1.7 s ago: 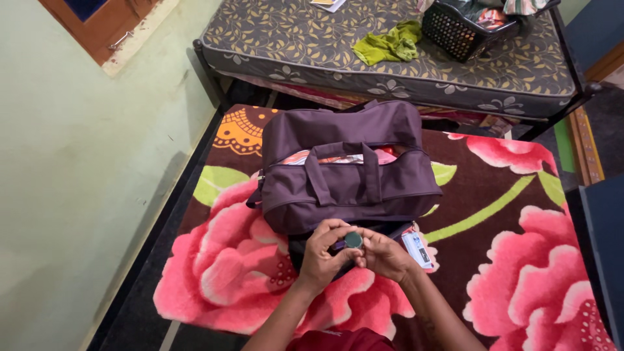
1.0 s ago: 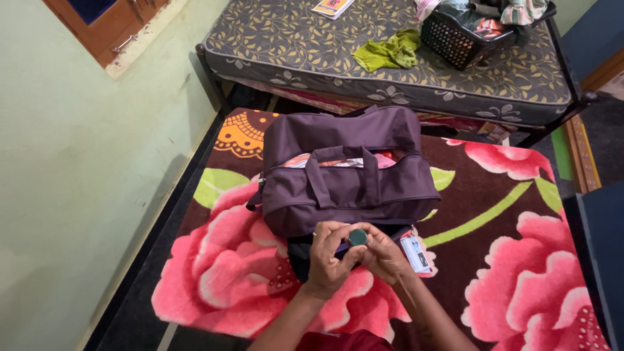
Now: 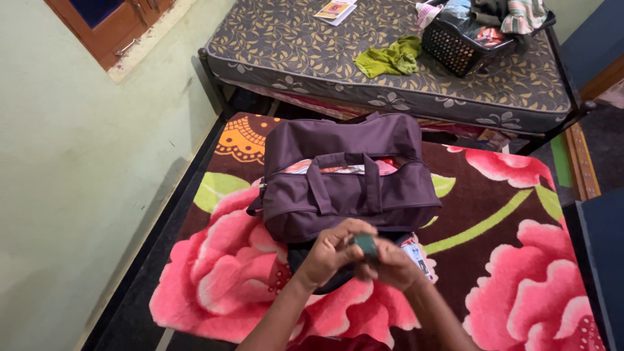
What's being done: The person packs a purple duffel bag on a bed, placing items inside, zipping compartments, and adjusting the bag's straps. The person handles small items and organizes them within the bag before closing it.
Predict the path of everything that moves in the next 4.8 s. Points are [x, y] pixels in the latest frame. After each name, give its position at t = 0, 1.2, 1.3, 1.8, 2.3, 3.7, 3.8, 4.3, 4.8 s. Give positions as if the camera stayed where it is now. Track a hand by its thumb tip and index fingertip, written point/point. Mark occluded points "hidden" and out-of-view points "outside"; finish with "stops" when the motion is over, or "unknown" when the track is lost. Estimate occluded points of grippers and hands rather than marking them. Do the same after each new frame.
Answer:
small dark green bottle: [365, 246] [349, 236] [337, 240] hidden hidden hidden hidden hidden hidden
yellow soap bar: hidden hidden hidden hidden hidden [383, 237] [391, 230] [439, 247] [442, 250]
left hand: [358, 254]/[369, 227] [290, 211]/[320, 200] [296, 212]/[315, 204] [346, 247]/[350, 238] [340, 243]/[339, 239] [373, 246]/[371, 229] [377, 239]/[376, 221] [361, 283]/[356, 255] [353, 248]/[355, 242]
right hand: [378, 252]/[356, 254] [343, 244]/[347, 227] [342, 250]/[346, 228] [372, 290]/[375, 277] [381, 287]/[380, 284] [386, 247]/[389, 227] [392, 240]/[396, 217] [443, 245]/[451, 239] [417, 237]/[423, 237]

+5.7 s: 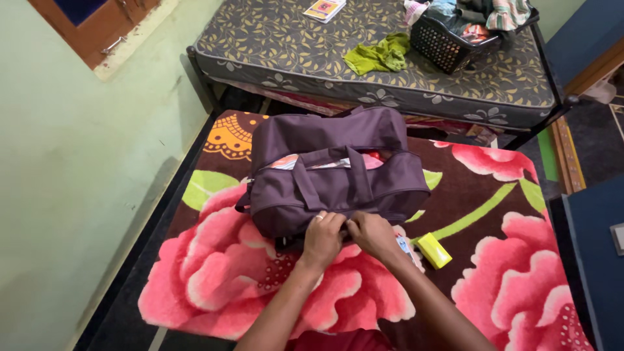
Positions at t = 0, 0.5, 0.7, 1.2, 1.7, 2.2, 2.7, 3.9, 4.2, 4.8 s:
blue and white packet: [404, 248] [404, 248] [404, 248] [404, 248] [404, 248] [404, 248] hidden [394, 243] [405, 234] [395, 162]
left hand: [341, 229]/[344, 220] [343, 225]/[339, 224] [342, 225]/[336, 228] [286, 235]/[280, 239] [280, 241]/[281, 246] [275, 236]/[273, 244] [295, 244]/[280, 242] [381, 269]/[384, 232] [393, 253]/[382, 224] [350, 215]/[352, 209]
right hand: [351, 220]/[357, 223] [343, 225]/[348, 222] [348, 232]/[347, 221] [349, 218]/[351, 214] [297, 247]/[299, 237] [298, 243]/[299, 235] [349, 186]/[354, 169] [392, 254]/[398, 237] [397, 240]/[408, 233] [385, 183]/[404, 159]

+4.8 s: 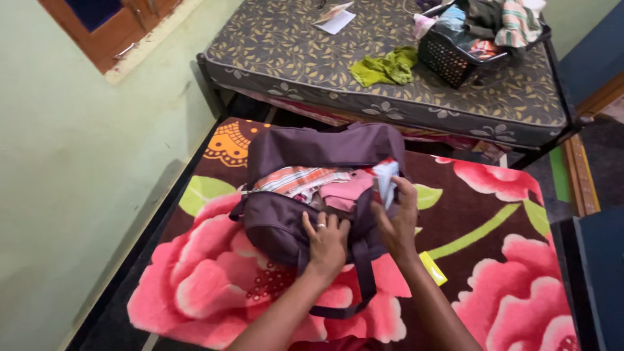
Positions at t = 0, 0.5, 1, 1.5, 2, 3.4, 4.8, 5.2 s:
yellow soap bar: [433, 269] [433, 269] [433, 269] [420, 266] [441, 219] hidden hidden hidden
left hand: [341, 232]/[344, 226] [343, 238]/[345, 233] [359, 235]/[362, 208] [358, 236]/[362, 212] [359, 239]/[364, 215] [315, 194]/[311, 194] [260, 184]/[257, 192] [256, 179]/[257, 184]
right hand: [376, 202]/[395, 179] [340, 216]/[333, 209] [416, 207]/[415, 199] [416, 281]/[432, 261] [426, 221]/[443, 218] [332, 189]/[327, 174] [254, 194]/[257, 178] [261, 180]/[265, 178]

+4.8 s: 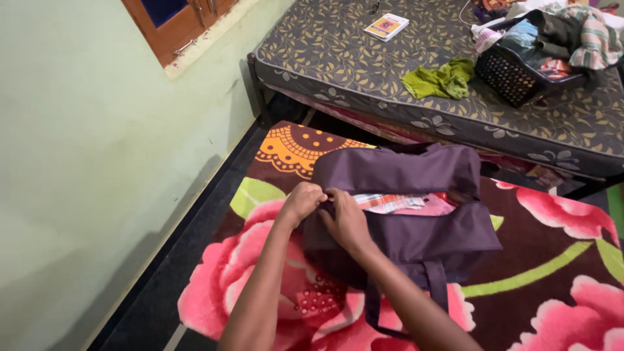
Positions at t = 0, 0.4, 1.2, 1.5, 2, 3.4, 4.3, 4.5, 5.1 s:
purple duffel bag: [400, 214] [399, 210] [399, 209] [401, 207] [396, 206] [395, 212] [386, 211] [385, 212] [400, 213]
left hand: [323, 196]/[318, 204] [320, 192]/[319, 196] [324, 193]/[322, 189] [328, 200]/[322, 190] [325, 197]/[318, 191] [435, 191]/[432, 189] [470, 204]/[467, 198] [454, 203]/[451, 200] [466, 232]/[454, 217]
right hand: [322, 209]/[327, 193] [325, 194]/[330, 192] [332, 188]/[332, 184] [330, 185]/[332, 181] [331, 185]/[332, 181] [454, 189]/[460, 186] [493, 209]/[498, 207] [488, 210]/[493, 209] [496, 211]/[498, 208]

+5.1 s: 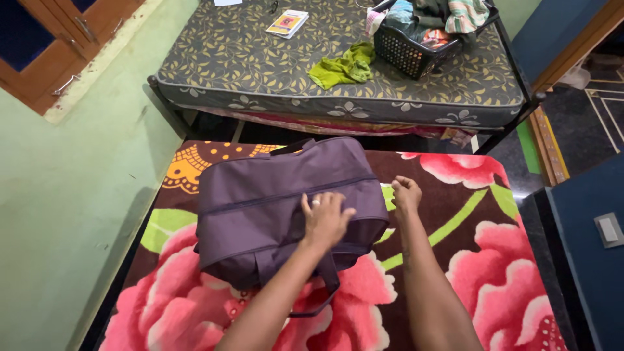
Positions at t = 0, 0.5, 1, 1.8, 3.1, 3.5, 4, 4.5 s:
purple duffel bag: [291, 210] [288, 209] [293, 206] [308, 230] [292, 233] [283, 238] [284, 240] [284, 229]
left hand: [352, 212]/[341, 200] [243, 210]/[216, 191] [220, 212]/[211, 220] [269, 202]/[258, 194] [305, 198]/[293, 140] [261, 145]/[246, 96] [273, 179]/[232, 107] [302, 186]/[279, 130]
right hand: [393, 181]/[396, 178] [358, 196]/[373, 196] [375, 182]/[380, 182] [353, 194]/[371, 167] [354, 220]/[370, 196] [357, 162]/[370, 139] [298, 109]/[298, 82] [302, 158]/[299, 148]

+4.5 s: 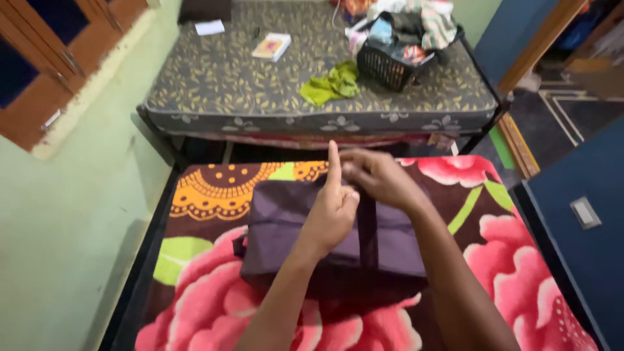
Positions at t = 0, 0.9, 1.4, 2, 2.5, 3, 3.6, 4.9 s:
left hand: [353, 195]/[325, 143] [345, 206]/[354, 155] [315, 209]/[330, 225] [343, 210]/[343, 214] [346, 183]/[336, 169] [346, 201]/[321, 168] [332, 197]/[340, 179] [242, 203]/[243, 201]
right hand: [346, 169]/[339, 159] [349, 222]/[338, 182] [365, 209]/[362, 204] [362, 174]/[354, 182] [347, 203]/[340, 163] [340, 192]/[334, 165] [354, 218]/[365, 179] [361, 183]/[361, 167]

